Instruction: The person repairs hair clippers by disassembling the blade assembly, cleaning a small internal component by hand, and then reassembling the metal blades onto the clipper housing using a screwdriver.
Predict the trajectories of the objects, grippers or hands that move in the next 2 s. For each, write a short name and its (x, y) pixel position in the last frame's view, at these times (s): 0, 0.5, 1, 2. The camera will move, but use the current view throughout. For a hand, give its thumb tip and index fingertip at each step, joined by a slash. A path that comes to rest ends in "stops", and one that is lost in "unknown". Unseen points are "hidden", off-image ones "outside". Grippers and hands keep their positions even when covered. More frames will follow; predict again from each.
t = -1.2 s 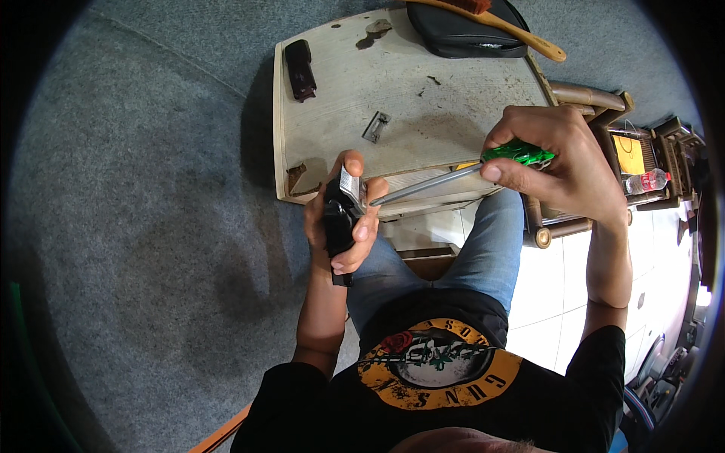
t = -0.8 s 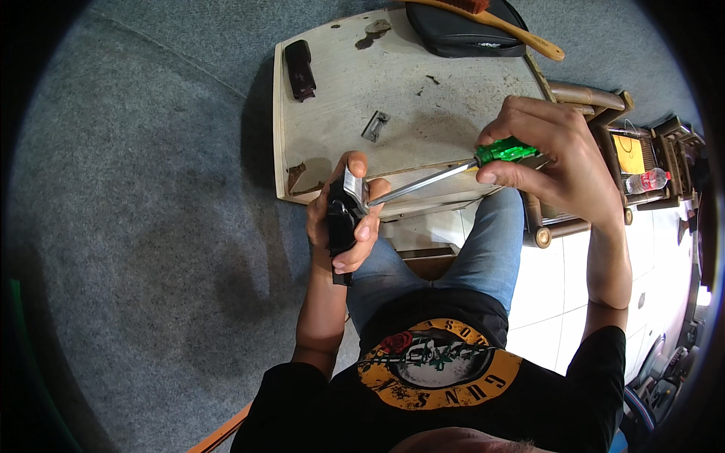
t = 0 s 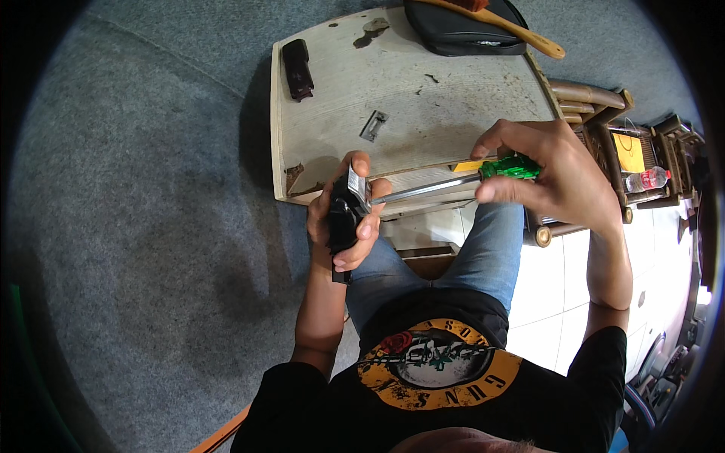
black hair clipper: (344, 222) (340, 221) (347, 213) (418, 141)
green-handled screwdriver: (461, 180) (455, 178) (473, 136) (456, 64)
left hand: (314, 187)/(359, 168) (312, 185)/(356, 166) (315, 164)/(363, 148) (337, 82)/(403, 67)
right hand: (481, 190)/(488, 163) (483, 187)/(493, 155) (484, 173)/(495, 152) (404, 128)/(434, 112)

